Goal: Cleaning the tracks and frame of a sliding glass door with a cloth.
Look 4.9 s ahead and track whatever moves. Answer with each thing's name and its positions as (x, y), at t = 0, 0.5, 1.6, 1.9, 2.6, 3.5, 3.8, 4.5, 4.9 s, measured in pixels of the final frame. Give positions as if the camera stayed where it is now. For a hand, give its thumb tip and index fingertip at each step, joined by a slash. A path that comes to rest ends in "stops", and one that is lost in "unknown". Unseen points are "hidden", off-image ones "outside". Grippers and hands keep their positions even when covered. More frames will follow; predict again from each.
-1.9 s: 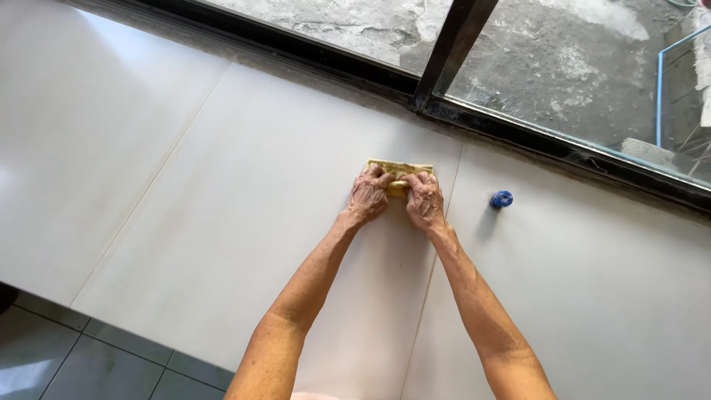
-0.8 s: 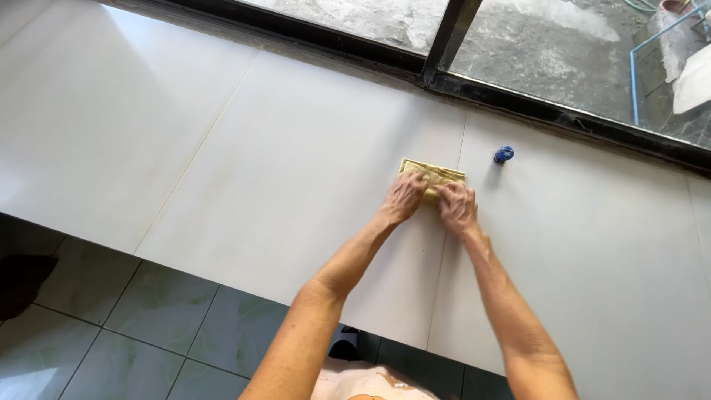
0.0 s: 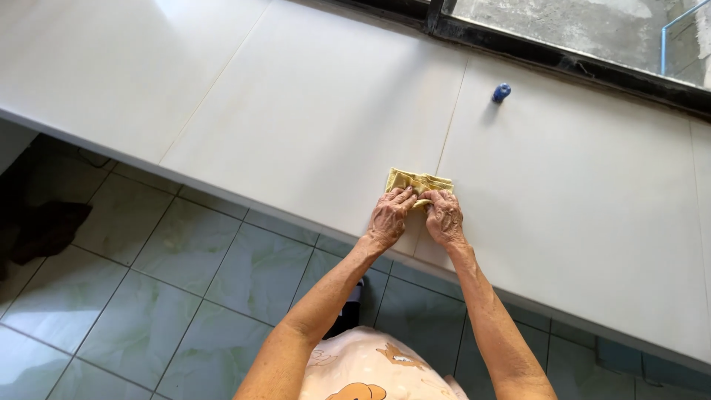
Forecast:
folded yellow cloth: (419, 188) (411, 265) (453, 153) (446, 162) (418, 102) (374, 98) (388, 106) (462, 45) (558, 76)
left hand: (399, 212)/(414, 194) (391, 282)/(402, 269) (430, 162)/(438, 164) (433, 168)/(437, 161) (405, 107)/(415, 97) (360, 108)/(370, 95) (377, 111)/(387, 106) (452, 57)/(457, 44) (542, 83)/(546, 80)
right hand: (432, 207)/(423, 198) (422, 280)/(416, 269) (466, 152)/(463, 150) (459, 170)/(457, 163) (431, 102)/(428, 96) (388, 97)/(382, 93) (400, 113)/(398, 108) (479, 49)/(468, 41) (570, 79)/(561, 74)

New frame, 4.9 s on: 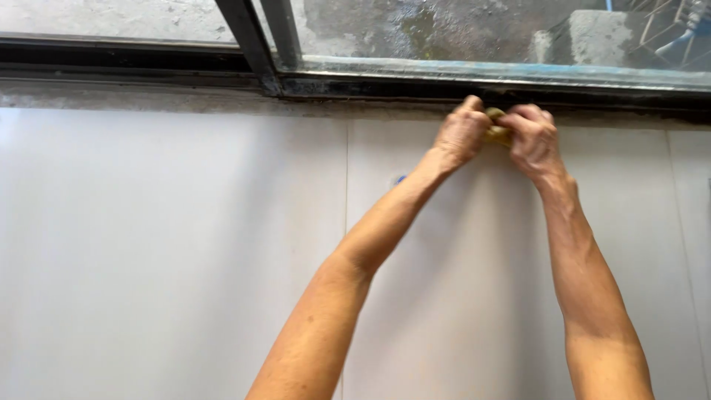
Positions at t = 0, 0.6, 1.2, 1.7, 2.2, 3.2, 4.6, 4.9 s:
folded yellow cloth: (495, 126) (364, 114) (428, 109) (520, 109) (376, 102) (438, 99) (432, 116) (465, 119)
left hand: (476, 133)/(482, 128) (348, 126)/(358, 114) (408, 112)/(408, 108) (504, 118)/(507, 114) (359, 109)/(361, 103) (428, 113)/(428, 109) (418, 121)/(424, 118) (453, 132)/(457, 130)
right hand: (511, 132)/(498, 125) (389, 111)/(373, 107) (450, 119)/(432, 108) (528, 125)/(522, 108) (398, 111)/(385, 100) (455, 113)/(445, 103) (446, 130)/(439, 118) (484, 126)/(476, 120)

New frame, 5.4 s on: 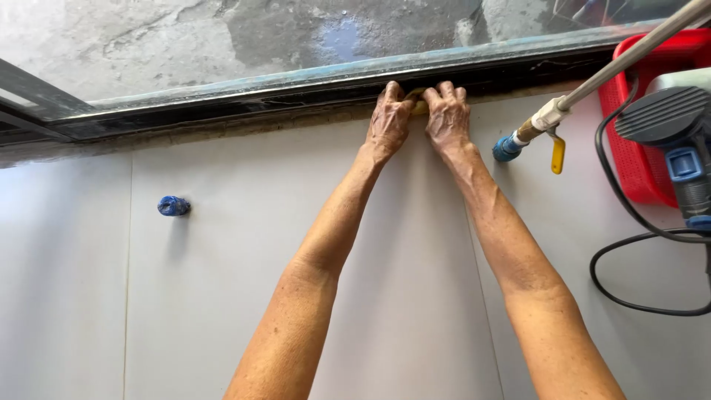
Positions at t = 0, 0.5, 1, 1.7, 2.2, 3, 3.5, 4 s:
folded yellow cloth: (417, 102) (426, 195) (395, 125) (396, 240) (375, 221) (352, 136) (358, 214) (356, 252)
left hand: (402, 115)/(414, 105) (399, 212)/(419, 202) (381, 139)/(391, 126) (374, 255)/(390, 245) (350, 236)/(369, 222) (340, 148)/(350, 139) (341, 230)/(355, 214) (330, 270)/(348, 251)
right hand: (436, 107)/(427, 97) (450, 192)/(433, 187) (416, 127)/(402, 118) (411, 238)/(403, 233) (395, 217)/(382, 212) (372, 135)/(361, 128) (381, 211)/(367, 204) (375, 244)/(367, 238)

